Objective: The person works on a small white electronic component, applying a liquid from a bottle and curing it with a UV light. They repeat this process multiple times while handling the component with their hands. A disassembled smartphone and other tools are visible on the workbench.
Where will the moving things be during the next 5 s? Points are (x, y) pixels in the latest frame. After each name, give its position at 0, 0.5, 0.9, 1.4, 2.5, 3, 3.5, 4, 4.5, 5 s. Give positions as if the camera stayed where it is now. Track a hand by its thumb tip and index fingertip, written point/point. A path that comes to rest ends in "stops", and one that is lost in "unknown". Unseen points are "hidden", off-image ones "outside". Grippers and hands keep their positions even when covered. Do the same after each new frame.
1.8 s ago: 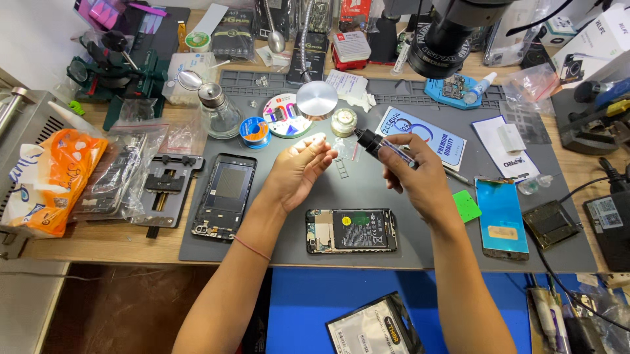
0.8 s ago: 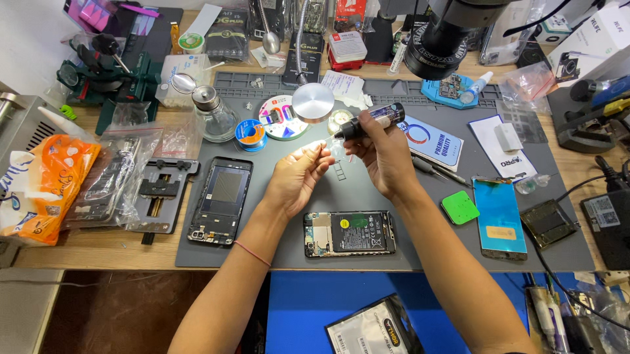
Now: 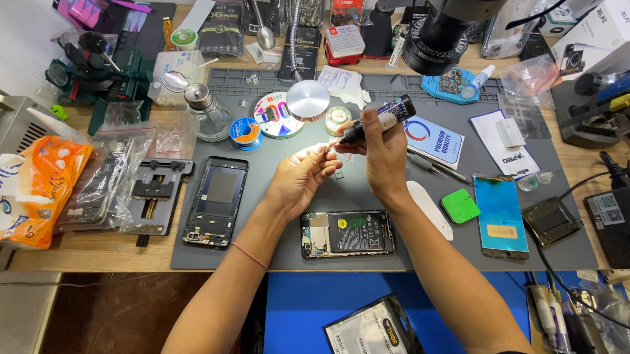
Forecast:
black-capped UV glue bottle: (380, 118) (378, 118) (376, 119) (376, 120) (384, 117) (381, 120) (381, 120) (382, 119) (383, 119) (360, 137)
tiny white phone component: (326, 147) (326, 147) (328, 147) (330, 148) (311, 140) (305, 138) (313, 140) (317, 141) (318, 141) (328, 145)
left hand: (322, 146)/(332, 147) (324, 146)/(333, 149) (324, 148)/(334, 149) (325, 149)/(334, 148) (308, 141)/(315, 138) (303, 139)/(305, 133) (310, 141)/(309, 134) (314, 142)/(312, 136) (316, 141)/(318, 139) (327, 150)/(328, 145)
right hand: (369, 110)/(367, 117) (368, 110)/(367, 115) (365, 111)/(365, 114) (363, 112)/(364, 114) (386, 103)/(367, 118) (383, 105)/(366, 119) (384, 105)/(366, 119) (384, 104)/(366, 118) (386, 104)/(367, 118) (332, 144)/(344, 140)

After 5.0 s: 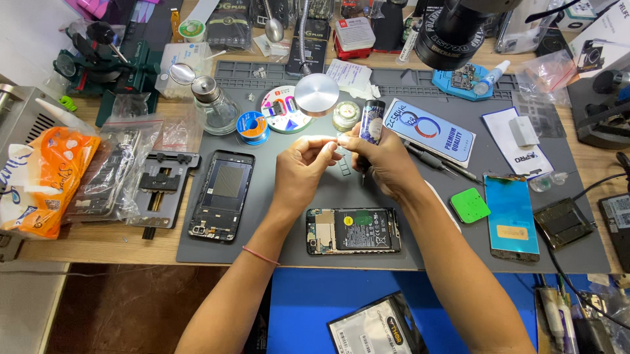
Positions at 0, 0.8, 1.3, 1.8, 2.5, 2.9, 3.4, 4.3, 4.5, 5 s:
black-capped UV glue bottle: (369, 133) (371, 132) (371, 132) (404, 118) (397, 125) (393, 127) stops
right hand: (340, 140)/(352, 135) (338, 143)/(350, 136) (345, 126)/(346, 140) (416, 104)/(386, 117) (391, 114)/(382, 116) (386, 116)/(377, 115) (381, 120)/(374, 117) stops

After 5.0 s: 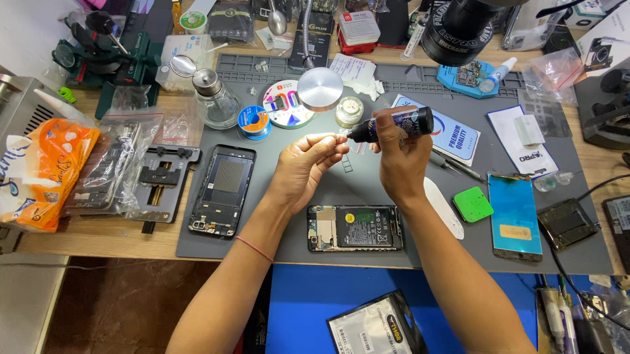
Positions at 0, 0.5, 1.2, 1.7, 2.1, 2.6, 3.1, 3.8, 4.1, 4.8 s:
black-capped UV glue bottle: (393, 125) (393, 125) (392, 126) (392, 126) (393, 126) (393, 125) (403, 120) (387, 133) (388, 154) (476, 176)
right hand: (384, 117)/(379, 114) (385, 117)/(380, 115) (385, 116)/(377, 116) (386, 116)/(379, 115) (386, 116)/(378, 115) (384, 116)/(377, 114) (403, 107)/(385, 111) (402, 97)/(372, 122) (402, 117)/(377, 114) (454, 182)/(468, 152)

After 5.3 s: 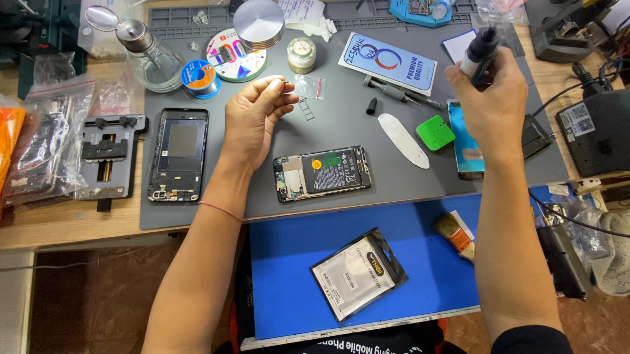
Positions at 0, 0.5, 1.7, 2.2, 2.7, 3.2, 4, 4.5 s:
black-capped UV glue bottle: (477, 55) (466, 55) stops
tiny white phone component: (282, 81) (284, 81) (279, 75) (284, 76) (285, 76) (285, 81) (296, 92) (295, 91)
small white UV lamp: (485, 55) (485, 55) (485, 55) (485, 55) (485, 55) (485, 51) (339, 105) (301, 85)
left hand: (279, 84)/(284, 83) (278, 84)/(285, 83) (273, 75)/(275, 72) (277, 78)/(281, 74) (279, 78)/(283, 78) (280, 82)/(284, 82) (292, 91)/(297, 92) (290, 92)/(294, 92)
right hand: (451, 69)/(467, 63) (443, 68)/(467, 54) (284, 77)/(284, 70) (289, 77)/(289, 72) (402, 50)/(400, 42) (475, 60)/(493, 43) (335, 107)/(332, 86) (310, 101)/(304, 73)

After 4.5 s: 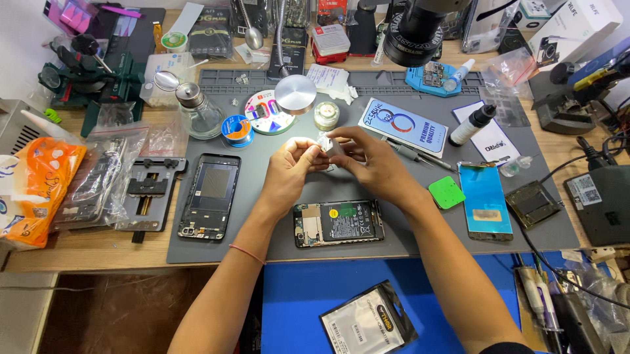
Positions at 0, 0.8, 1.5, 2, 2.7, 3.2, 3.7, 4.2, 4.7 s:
tiny white phone component: (320, 147) (326, 152) (324, 155) (323, 155) (325, 154) stops
small white UV lamp: (327, 144) (343, 137) (336, 143) (338, 143) (340, 145) (338, 147) (337, 149) stops
left hand: (316, 148)/(319, 147) (321, 149)/(324, 149) (322, 154)/(326, 152) (319, 152)/(325, 150) (322, 152)/(325, 149) (326, 155)/(330, 151) (330, 154)/(332, 152) stops
right hand: (334, 158)/(331, 134) (336, 157)/(347, 117) (335, 165)/(335, 131) (337, 167)/(343, 122) (337, 164)/(341, 129) (339, 157)/(339, 134) (339, 155)/(334, 135) (343, 147)/(332, 138) (341, 149)/(334, 136)

